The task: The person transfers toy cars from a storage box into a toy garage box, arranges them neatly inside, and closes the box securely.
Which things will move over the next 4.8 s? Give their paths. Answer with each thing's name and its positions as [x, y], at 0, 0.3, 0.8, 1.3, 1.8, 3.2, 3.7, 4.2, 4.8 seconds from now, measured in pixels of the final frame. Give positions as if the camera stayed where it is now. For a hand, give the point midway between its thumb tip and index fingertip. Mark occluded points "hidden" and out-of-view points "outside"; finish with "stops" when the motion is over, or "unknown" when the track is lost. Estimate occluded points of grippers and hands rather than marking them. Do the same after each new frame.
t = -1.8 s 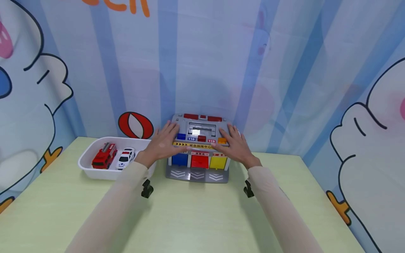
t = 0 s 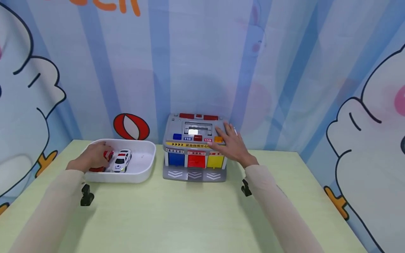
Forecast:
red toy fire truck: [102, 160] [102, 160] [102, 160] [102, 160] [102, 158] [125, 159] [142, 168] [160, 176] [177, 181]

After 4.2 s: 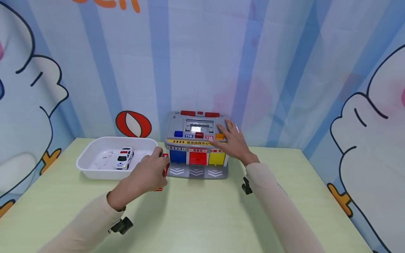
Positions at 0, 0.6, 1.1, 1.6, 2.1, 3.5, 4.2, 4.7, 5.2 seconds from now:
red toy fire truck: [161, 173] [179, 178] [188, 181] [195, 178] [197, 176] [198, 174] stops
left hand: [171, 170] [185, 176] [192, 180] [201, 179] [204, 183] [198, 174] [198, 174] [198, 174] [194, 179]

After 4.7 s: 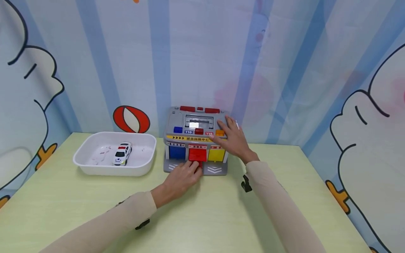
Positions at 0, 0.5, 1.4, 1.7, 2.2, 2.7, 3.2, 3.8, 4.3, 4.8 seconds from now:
left hand: [198, 170] [194, 175] [195, 180] [194, 176] [193, 173] [196, 171] [194, 169] [195, 170] [205, 180] [209, 178]

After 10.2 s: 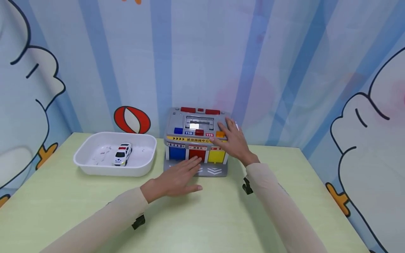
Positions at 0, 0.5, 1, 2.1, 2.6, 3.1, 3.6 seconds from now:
left hand: [202, 173] [193, 158] [184, 133] [184, 128] [184, 128] unknown

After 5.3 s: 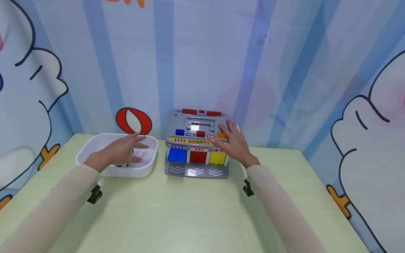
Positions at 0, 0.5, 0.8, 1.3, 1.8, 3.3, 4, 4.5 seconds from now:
white toy police car: [124, 160] [124, 160] [124, 160] [126, 157] [126, 156] [128, 157] [127, 154] [132, 144]
left hand: [150, 152] [140, 159] [137, 159] [137, 158] [138, 159] [140, 162] [139, 157] [144, 149]

